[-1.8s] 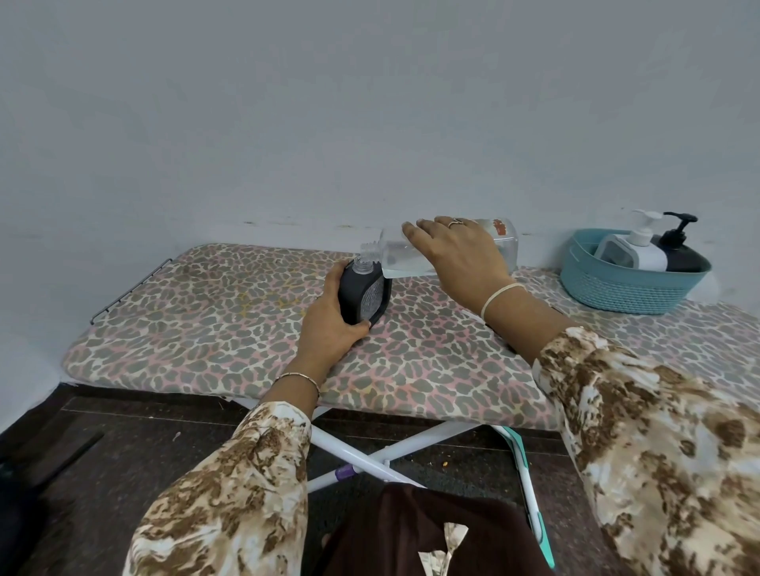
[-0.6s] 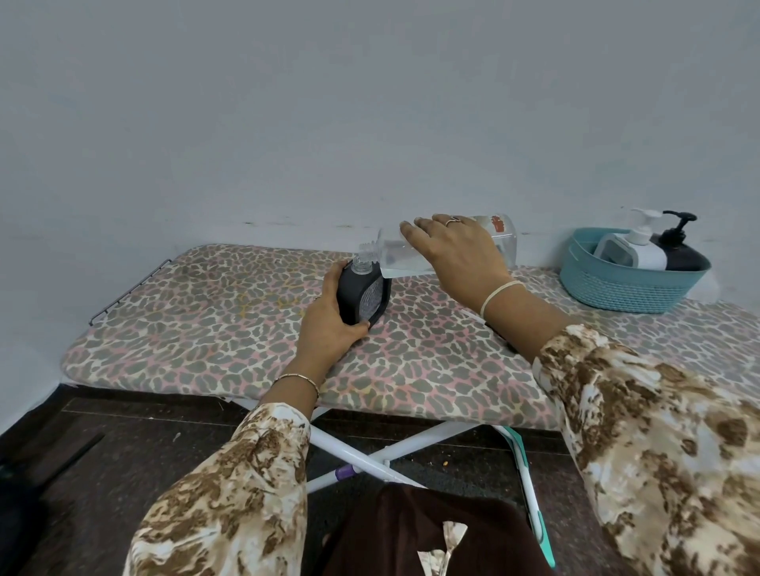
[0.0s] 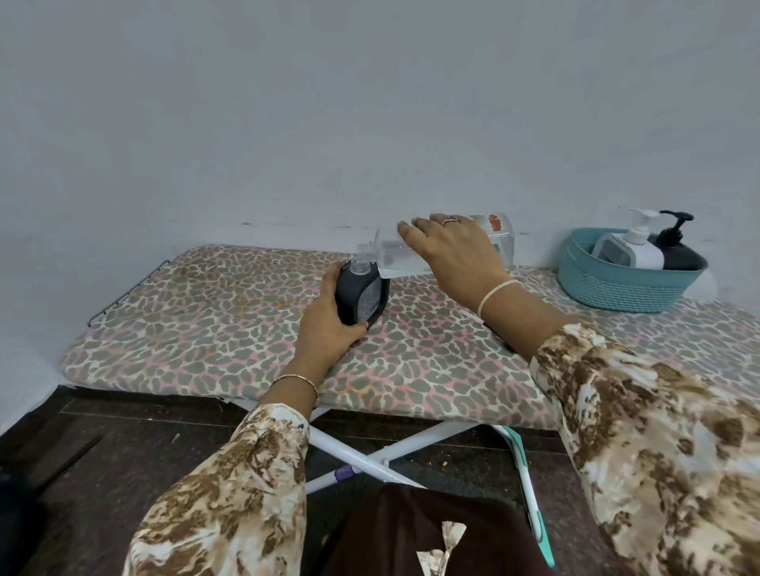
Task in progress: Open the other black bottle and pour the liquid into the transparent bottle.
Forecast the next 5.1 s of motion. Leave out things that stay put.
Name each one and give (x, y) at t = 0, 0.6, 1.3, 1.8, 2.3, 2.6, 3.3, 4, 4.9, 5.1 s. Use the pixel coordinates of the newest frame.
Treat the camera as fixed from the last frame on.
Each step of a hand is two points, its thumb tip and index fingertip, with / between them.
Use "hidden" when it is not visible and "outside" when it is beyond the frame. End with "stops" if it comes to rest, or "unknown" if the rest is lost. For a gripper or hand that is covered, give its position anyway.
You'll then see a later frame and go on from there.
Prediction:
right hand: (449, 252)/(412, 225) (448, 252)/(412, 224) (444, 247)/(409, 219) (445, 249)/(409, 220) (444, 248)/(408, 219) (441, 246)/(407, 217) (442, 247)/(407, 217) (441, 246)/(406, 217) (438, 240)/(403, 215) (437, 237)/(401, 212)

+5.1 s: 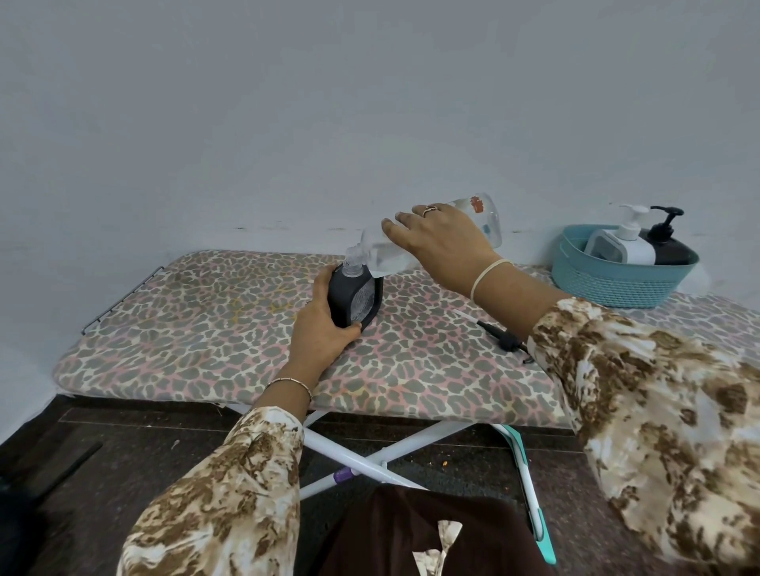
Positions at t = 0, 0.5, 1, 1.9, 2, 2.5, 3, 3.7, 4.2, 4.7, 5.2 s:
tall transparent bottle: (426, 236) (425, 235) (425, 233) (424, 230) (424, 230) (424, 227) (422, 226) (420, 223) (419, 222) (422, 230) (416, 252)
right hand: (428, 238)/(392, 213) (427, 236)/(392, 214) (428, 233)/(393, 215) (423, 228)/(387, 211) (423, 227)/(387, 211) (424, 226)/(388, 212) (420, 226)/(385, 212) (418, 223)/(384, 212) (417, 222)/(384, 211) (423, 226)/(387, 213) (418, 270)/(414, 225)

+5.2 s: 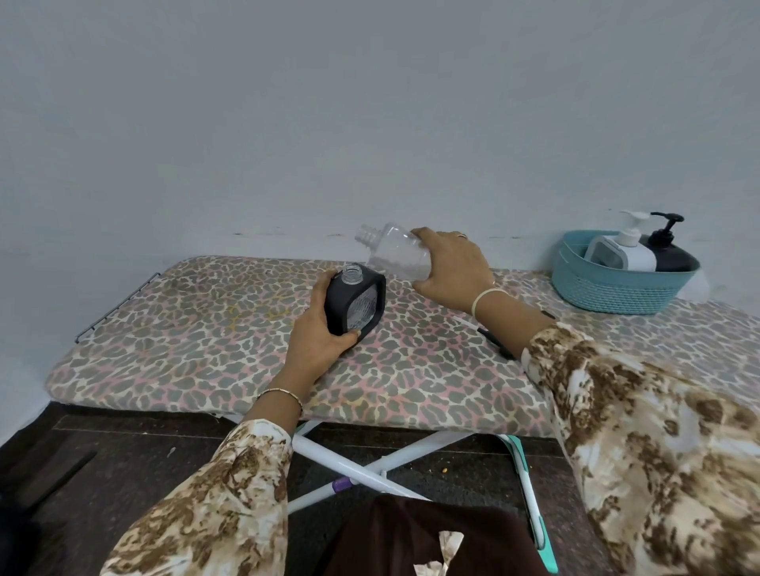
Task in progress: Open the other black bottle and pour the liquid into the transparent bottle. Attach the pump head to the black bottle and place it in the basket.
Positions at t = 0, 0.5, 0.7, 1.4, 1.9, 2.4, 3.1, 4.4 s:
black square dispenser bottle: (355, 303) (357, 303) (360, 302) (378, 302) (377, 303) stops
tall transparent bottle: (416, 259) (454, 261) stops
black pump head with short tube: (494, 341) (494, 341) (494, 341) (494, 341) (509, 343) (516, 353) (476, 264) (361, 256)
left hand: (358, 331)/(332, 269) (360, 329)/(338, 298) (362, 328)/(341, 295) (380, 331)/(356, 298) (379, 324)/(350, 298) (375, 329)/(345, 302) (369, 332)/(349, 301) (371, 330)/(354, 301)
right hand: (418, 277)/(413, 231) (433, 264)/(468, 243) (433, 265)/(468, 243) (442, 275)/(480, 255) (474, 343)/(504, 318) (489, 358)/(508, 341) (471, 269)/(499, 255) (361, 260)/(386, 257)

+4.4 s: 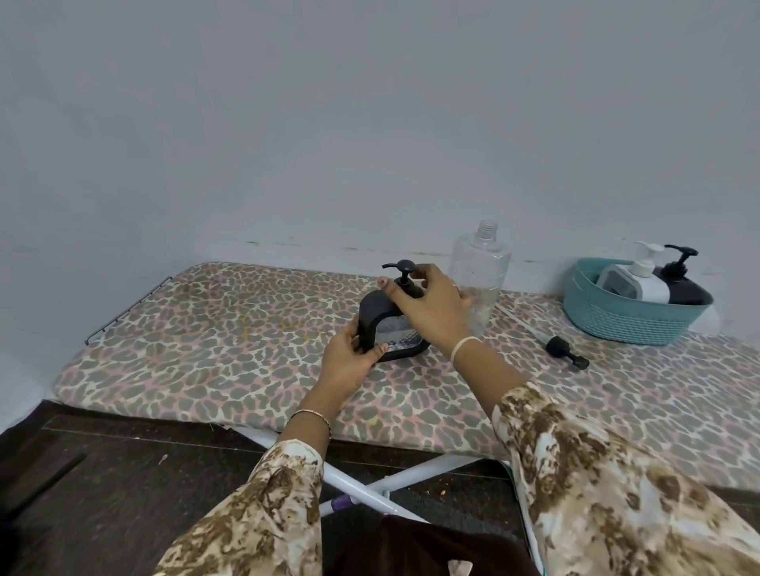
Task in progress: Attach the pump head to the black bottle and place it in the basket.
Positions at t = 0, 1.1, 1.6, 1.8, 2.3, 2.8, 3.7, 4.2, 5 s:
black square dispenser bottle: (389, 324) (391, 323) (390, 324) (390, 324) (395, 324) (394, 324) (391, 324) (391, 324) (418, 340)
black pump head with short tube: (406, 279) (403, 283) (405, 279) (407, 279) (407, 279) (406, 277) (406, 278) (407, 278) (426, 294)
left hand: (386, 347)/(369, 317) (387, 346)/(367, 318) (387, 346)/(369, 319) (387, 347)/(368, 319) (386, 346)/(368, 318) (386, 345)/(369, 318) (387, 346)/(365, 319) (388, 344)/(367, 319) (402, 362)/(382, 336)
right hand: (384, 277)/(407, 275) (422, 288)/(422, 271) (389, 287)/(403, 274) (392, 287)/(402, 279) (390, 292)/(406, 280) (391, 283)/(401, 282) (387, 284)/(401, 279) (397, 280)/(411, 273) (417, 326)/(424, 290)

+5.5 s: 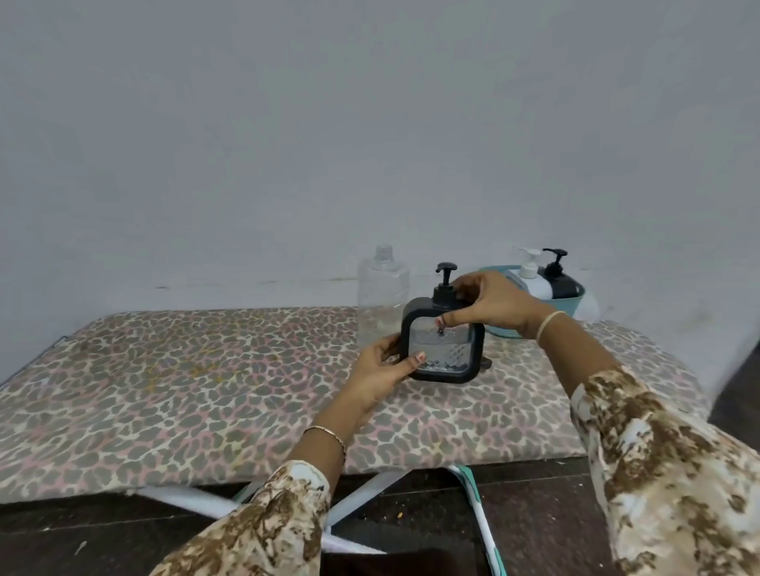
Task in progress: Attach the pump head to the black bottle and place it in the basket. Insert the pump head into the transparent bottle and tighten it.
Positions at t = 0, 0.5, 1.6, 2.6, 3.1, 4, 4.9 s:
black square dispenser bottle: (442, 340) (508, 254) (500, 286) stops
black pump head with short tube: (445, 286) (520, 211) (506, 268) stops
black pump head with long tube: (486, 362) (486, 362) (486, 362) (464, 318) (485, 216) (430, 140) (383, 242)
left hand: (423, 357)/(407, 339) (490, 310)/(480, 290) (471, 327)/(478, 294) (410, 364)/(413, 354) (376, 300)/(370, 296) (407, 282)/(373, 252) (405, 281)/(377, 250)
right hand: (437, 321)/(439, 302) (503, 232)/(519, 213) (501, 281)/(522, 278) (449, 317)/(460, 315) (485, 211)/(490, 216) (429, 127)/(436, 136) (373, 250)/(384, 239)

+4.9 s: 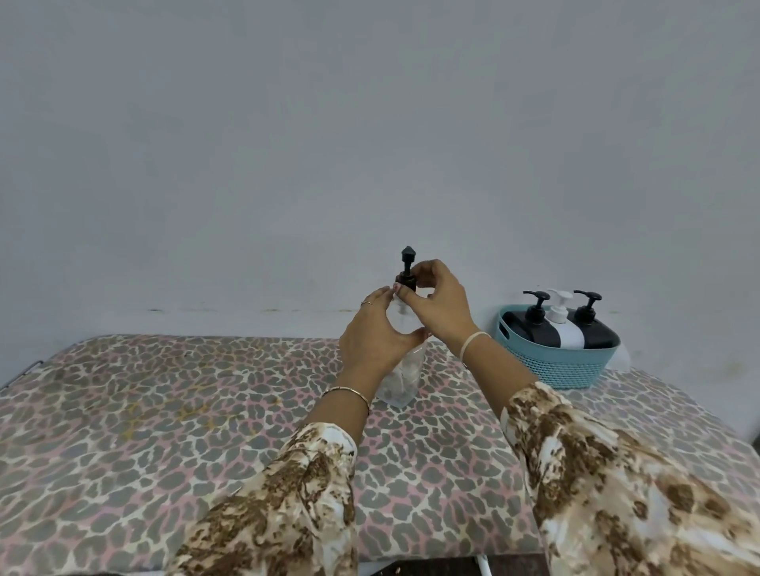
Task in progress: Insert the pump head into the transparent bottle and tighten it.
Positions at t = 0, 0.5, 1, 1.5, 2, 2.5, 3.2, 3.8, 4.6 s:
tall transparent bottle: (403, 349) (402, 350) (402, 350) (403, 350) (400, 344) (403, 330) (400, 326) (404, 327) (479, 311)
black pump head with long tube: (407, 277) (407, 280) (405, 280) (408, 281) (404, 281) (407, 282) (401, 292) (405, 291) (482, 280)
left hand: (432, 323)/(399, 285) (436, 323)/(402, 286) (434, 326)/(402, 286) (430, 326)/(398, 287) (426, 318)/(396, 293) (434, 307)/(410, 297) (421, 307)/(391, 282) (410, 299)/(394, 285) (501, 301)/(480, 276)
right hand: (397, 286)/(409, 274) (420, 269)/(418, 276) (414, 273)/(400, 272) (390, 281)/(411, 275) (389, 284)/(409, 274) (390, 284)/(401, 279) (393, 295)/(399, 282) (403, 285)/(408, 282) (491, 275)/(496, 274)

